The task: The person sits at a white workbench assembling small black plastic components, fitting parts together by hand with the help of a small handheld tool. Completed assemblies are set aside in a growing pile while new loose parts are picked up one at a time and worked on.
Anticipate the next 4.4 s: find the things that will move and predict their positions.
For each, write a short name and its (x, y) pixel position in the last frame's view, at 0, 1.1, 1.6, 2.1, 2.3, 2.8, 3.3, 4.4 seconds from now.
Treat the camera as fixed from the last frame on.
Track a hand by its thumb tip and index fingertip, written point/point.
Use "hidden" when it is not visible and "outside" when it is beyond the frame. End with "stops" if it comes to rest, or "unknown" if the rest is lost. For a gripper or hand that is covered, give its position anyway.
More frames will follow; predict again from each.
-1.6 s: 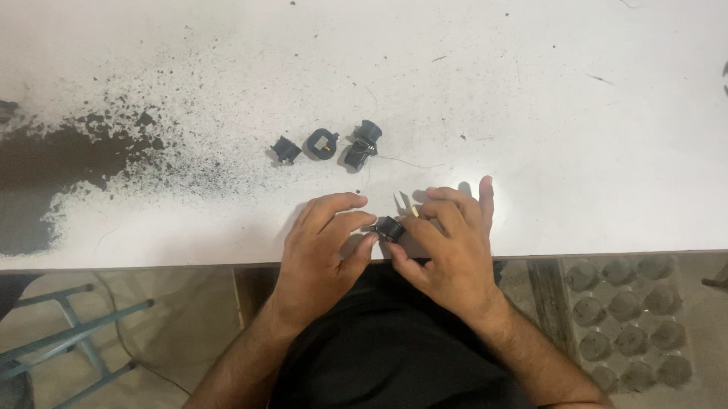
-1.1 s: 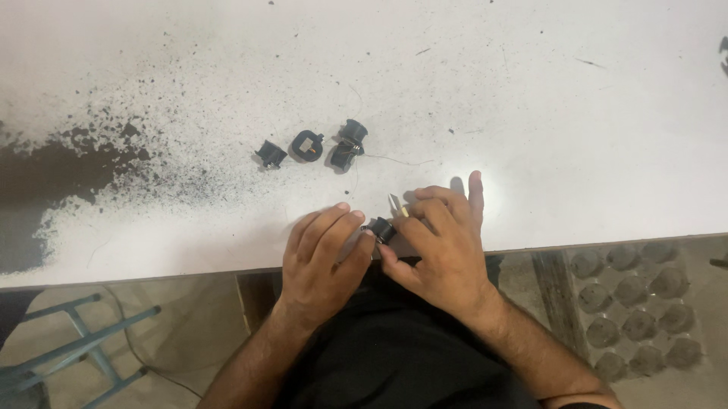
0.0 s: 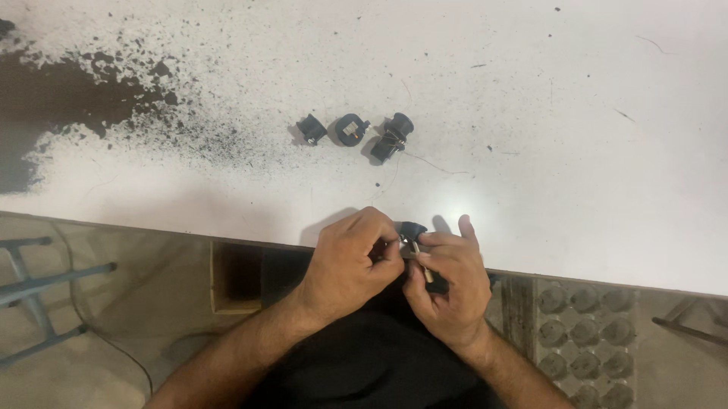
small blade with pale taped handle: (422, 264) (472, 211) (410, 202) (422, 210) (419, 244) (404, 255) (405, 260) (423, 218)
black plastic coil bobbin: (411, 235) (476, 167) stops
black plastic coil bobbin: (384, 148) (382, 148) (386, 225) (394, 227) stops
left hand: (398, 247)/(389, 243) (384, 170)/(366, 138) (378, 240)/(386, 208) (379, 247)/(378, 236) (383, 244)/(377, 232) (382, 242)/(383, 239) (382, 241)/(377, 235) (377, 245)/(364, 207)
right hand: (415, 262)/(425, 259) (472, 225)/(475, 219) (387, 250)/(397, 211) (400, 250)/(412, 229) (413, 253)/(422, 247) (400, 255)/(407, 253) (398, 257)/(405, 257) (414, 244)/(413, 228)

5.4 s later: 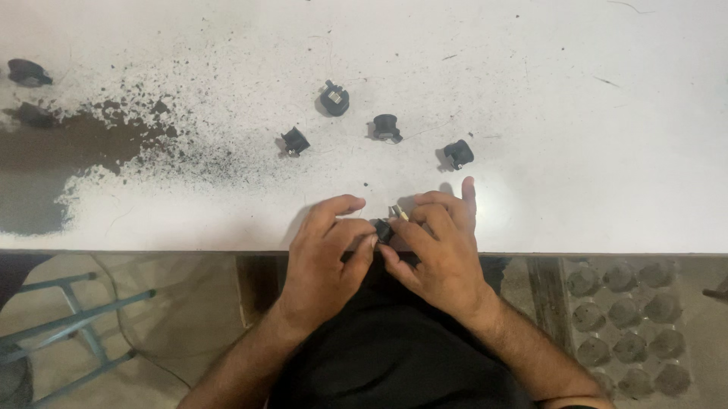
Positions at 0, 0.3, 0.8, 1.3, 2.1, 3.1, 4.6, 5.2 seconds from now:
small blade with pale taped handle: (399, 212) (404, 212) (402, 258) (398, 251) (431, 197) (413, 207) (402, 254) (398, 243)
black plastic coil bobbin: (383, 231) (382, 231) (386, 234) (387, 234) (465, 129) stops
black plastic coil bobbin: (386, 127) (386, 127) (386, 127) (386, 127) (373, 187) (391, 226) stops
left hand: (373, 239)/(369, 231) (360, 235)/(355, 232) (373, 244)/(363, 242) (374, 248)/(364, 246) (371, 204)/(374, 172) (379, 243)/(374, 234) (380, 243)/(376, 234) (375, 245)/(380, 238)
right hand: (384, 249)/(390, 224) (388, 249)/(395, 223) (398, 259)/(403, 255) (402, 253)/(402, 256) (431, 229)/(424, 211) (394, 241)/(407, 221) (403, 259)/(406, 259) (403, 248)/(400, 250)

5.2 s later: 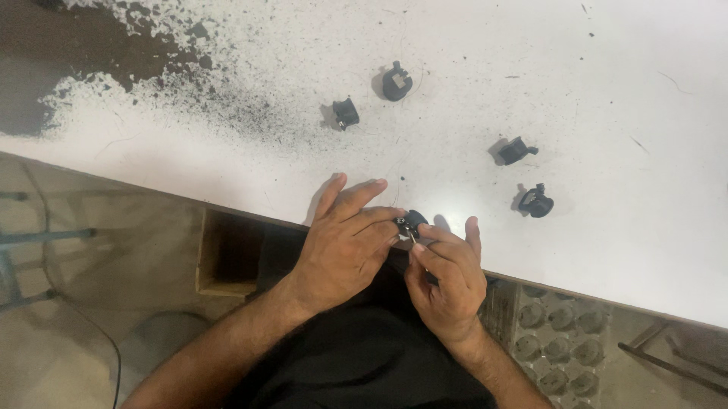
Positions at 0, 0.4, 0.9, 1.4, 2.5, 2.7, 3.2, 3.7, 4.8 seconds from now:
small blade with pale taped handle: (415, 244) (449, 208) (432, 205) (426, 212) (417, 261) (414, 255) (477, 217) (434, 194) (442, 216)
black plastic coil bobbin: (412, 224) (405, 218) (408, 222) (407, 232) (411, 231) (411, 231) (485, 184) stops
black plastic coil bobbin: (346, 112) (346, 112) (346, 112) (346, 112) (346, 112) (346, 112) (344, 113) (407, 215) (406, 224)
left hand: (391, 241)/(397, 235) (394, 225)/(389, 202) (387, 228)/(389, 219) (398, 241)/(399, 229) (396, 248)/(391, 241) (394, 247)/(390, 239) (317, 116)/(348, 83) (393, 232)/(394, 202) (391, 240)/(391, 227)
right hand: (415, 250)/(418, 252) (435, 242)/(436, 222) (405, 240)/(422, 218) (403, 250)/(417, 223) (408, 261)/(423, 259) (410, 262)/(417, 258) (473, 233)/(472, 230) (404, 235)/(419, 201) (416, 242)/(428, 229)

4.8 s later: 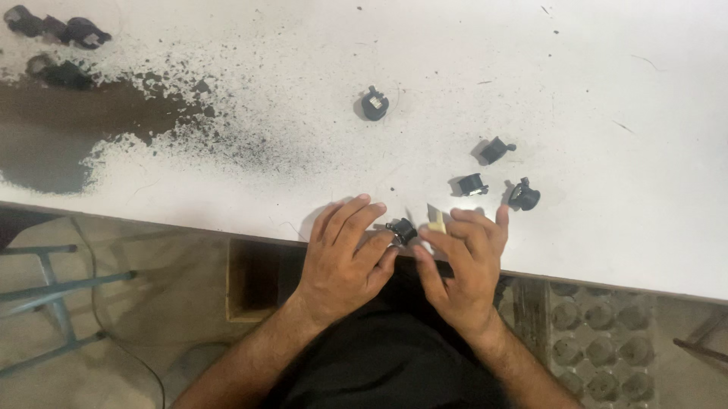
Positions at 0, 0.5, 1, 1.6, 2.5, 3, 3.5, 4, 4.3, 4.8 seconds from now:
small blade with pale taped handle: (436, 220) (416, 256) (410, 253) (414, 264) (443, 228) (425, 210) (418, 216) (437, 229) (419, 264) (414, 259)
left hand: (390, 248)/(388, 236) (390, 245)/(390, 237) (394, 247)/(392, 245) (391, 243)/(390, 237) (380, 238)/(378, 225) (379, 237)/(379, 229) (387, 243)/(389, 234) (388, 242)/(382, 240) (390, 245)/(385, 243) (391, 247)/(385, 247)
right hand: (415, 248)/(423, 233) (410, 257)/(417, 254) (407, 259)/(414, 254) (409, 265)/(419, 267) (440, 244)/(432, 236) (401, 243)/(415, 221) (401, 255)/(411, 234) (423, 249)/(430, 243) (411, 263)/(420, 256) (412, 265)/(415, 258)

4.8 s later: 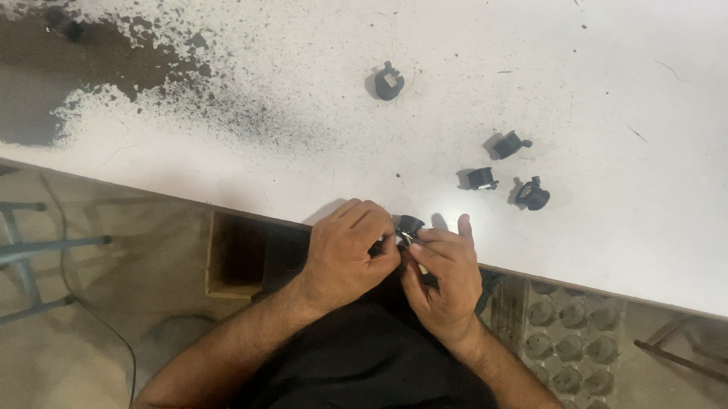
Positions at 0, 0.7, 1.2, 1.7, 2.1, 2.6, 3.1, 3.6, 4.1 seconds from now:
small blade with pale taped handle: (413, 250) (425, 226) (428, 203) (428, 206) (436, 229) (410, 251) (408, 246) (404, 247) (408, 253)
black plastic coil bobbin: (408, 228) (477, 188) stops
black plastic coil bobbin: (389, 83) (389, 79) (402, 213) (406, 220) (404, 217) stops
left hand: (390, 236)/(385, 235) (407, 94)/(377, 71) (409, 230)/(396, 202) (402, 244)/(398, 210) (390, 233)/(387, 223) stops
right hand: (409, 256)/(415, 249) (427, 248)/(415, 236) (402, 237)/(416, 208) (398, 240)/(417, 216) (423, 242)/(426, 234) (401, 249)/(413, 245) (400, 249)/(412, 244) (398, 250)/(408, 244) (405, 253)/(411, 253)

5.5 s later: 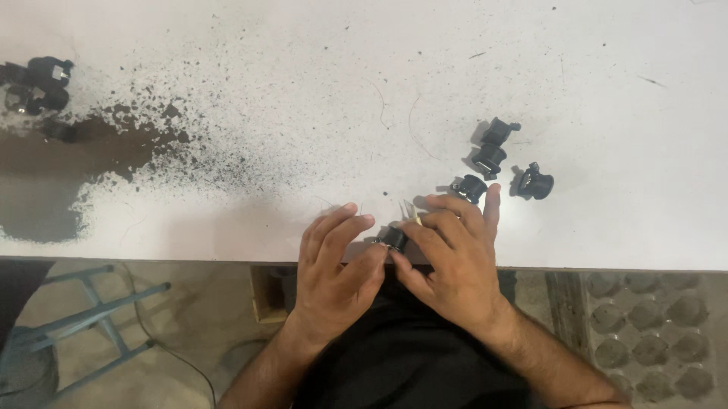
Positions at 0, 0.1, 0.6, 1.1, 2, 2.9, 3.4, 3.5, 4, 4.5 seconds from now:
small blade with pale taped handle: (413, 214) (409, 217) (426, 221) (419, 276) (649, 203) (666, 192) (596, 164) (488, 173) (407, 87) (411, 191)
black plastic coil bobbin: (535, 184) (535, 184) (535, 184) (535, 184) (535, 184) (681, 2) (666, 14) stops
black plastic coil bobbin: (470, 187) (470, 187) (470, 187) (470, 187) (453, 185) (568, 81) (635, 20) stops
black plastic coil bobbin: (394, 239) (393, 245) (390, 241) (392, 247) hidden hidden (604, 42) stops
bunch of black plastic coil bobbins: (36, 87) (36, 87) (36, 87) (36, 87) (36, 87) (36, 87) (36, 87) (36, 87) (58, 90) (296, 106)
left hand: (383, 251)/(380, 248) (384, 253)/(380, 245) (376, 254)/(368, 249) (388, 264)/(376, 261) (483, 261)/(478, 179) (679, 18)/outside (326, 322)/(325, 279) (257, 266)/(254, 237) outside (324, 149)/(315, 109)
right hand: (396, 255)/(402, 225) (396, 262)/(398, 234) (410, 257)/(416, 235) (413, 276)/(419, 271) (636, 215)/(682, 208) (665, 206)/(687, 201) (590, 162)/(582, 173) (497, 184)/(504, 182) (409, 95)/(411, 98) (413, 195)/(416, 197)

